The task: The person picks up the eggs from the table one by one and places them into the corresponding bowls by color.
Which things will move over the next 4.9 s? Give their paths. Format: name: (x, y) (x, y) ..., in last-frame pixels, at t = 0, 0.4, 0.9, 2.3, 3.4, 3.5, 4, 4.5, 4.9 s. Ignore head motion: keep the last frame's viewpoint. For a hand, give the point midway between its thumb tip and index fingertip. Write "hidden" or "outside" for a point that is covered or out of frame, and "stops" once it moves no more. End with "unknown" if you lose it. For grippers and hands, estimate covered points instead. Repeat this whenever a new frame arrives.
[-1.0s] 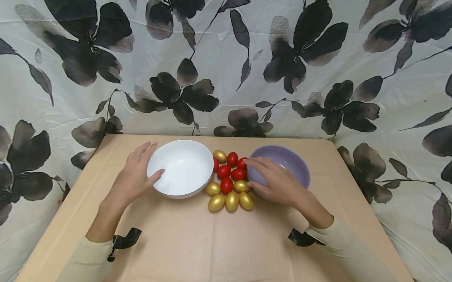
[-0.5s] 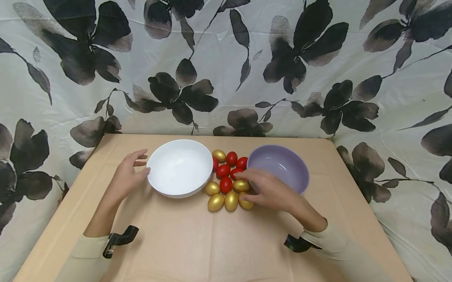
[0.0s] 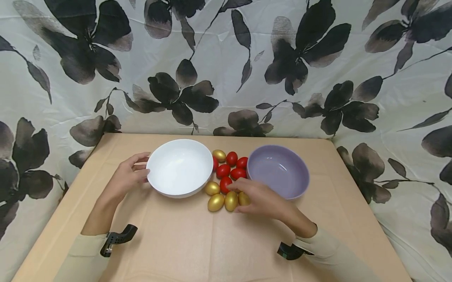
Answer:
gold plastic egg: (231, 201) (231, 201) (231, 202) (233, 199) (236, 184) (236, 184) (233, 177) (225, 170) (218, 165)
right hand: (228, 202) (229, 202) (229, 202) (231, 198) (233, 187) (233, 187) (228, 180) (221, 172) (214, 167)

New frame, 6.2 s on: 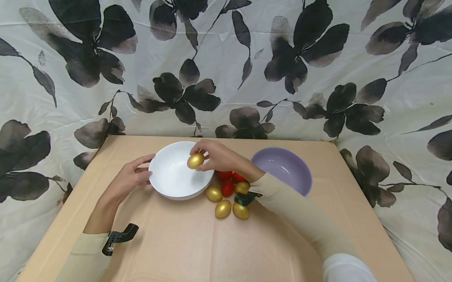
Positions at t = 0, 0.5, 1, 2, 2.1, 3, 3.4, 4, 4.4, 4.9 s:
gold plastic egg: (196, 161) (197, 156) (195, 159) (191, 171) (191, 172) (195, 174) stops
right hand: (192, 162) (191, 160) (188, 163) (187, 174) (187, 175) (197, 163) (208, 168) (224, 180) (230, 188) (234, 199)

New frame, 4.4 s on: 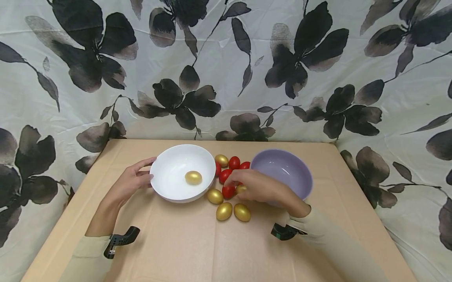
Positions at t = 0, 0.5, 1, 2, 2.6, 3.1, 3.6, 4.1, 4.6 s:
gold plastic egg: (242, 212) (242, 212) (242, 212) (243, 214) (242, 208) (236, 196) (231, 183) (223, 171) (214, 169)
right hand: (230, 194) (234, 206) (238, 211) (239, 214) (237, 210) (232, 198) (228, 184) (219, 172) (210, 170)

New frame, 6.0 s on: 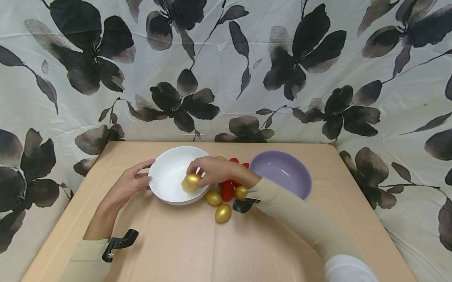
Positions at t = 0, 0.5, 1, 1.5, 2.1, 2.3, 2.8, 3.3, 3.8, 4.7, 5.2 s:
right hand: (191, 182) (188, 186) (188, 187) (189, 186) (189, 184) (189, 182) (198, 180) (209, 187) (214, 197) (220, 211) (220, 214)

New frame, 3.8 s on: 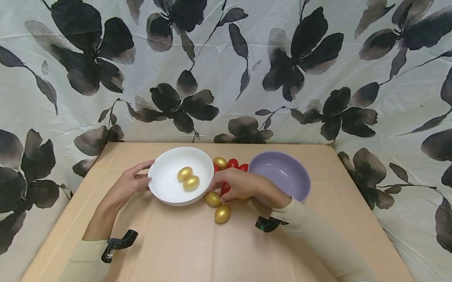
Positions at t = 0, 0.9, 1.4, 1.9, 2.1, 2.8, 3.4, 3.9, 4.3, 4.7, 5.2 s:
gold plastic egg: (222, 214) (222, 214) (222, 214) (222, 216) (223, 216) (224, 217) (225, 217) (225, 216) (224, 213) (222, 206) (217, 196)
right hand: (213, 198) (219, 211) (219, 214) (219, 216) (219, 217) (220, 219) (222, 220) (222, 219) (221, 217) (219, 208) (214, 198)

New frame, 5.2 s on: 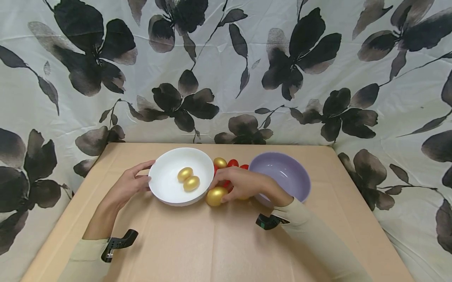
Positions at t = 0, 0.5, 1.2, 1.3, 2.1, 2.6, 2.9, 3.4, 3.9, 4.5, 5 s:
gold plastic egg: (217, 196) (211, 184) (203, 179) (203, 179) (198, 187) (193, 191) stops
right hand: (214, 198) (209, 185) (200, 181) (200, 181) (196, 189) (196, 185) (205, 177) (217, 182) (220, 191) (220, 199) (212, 207)

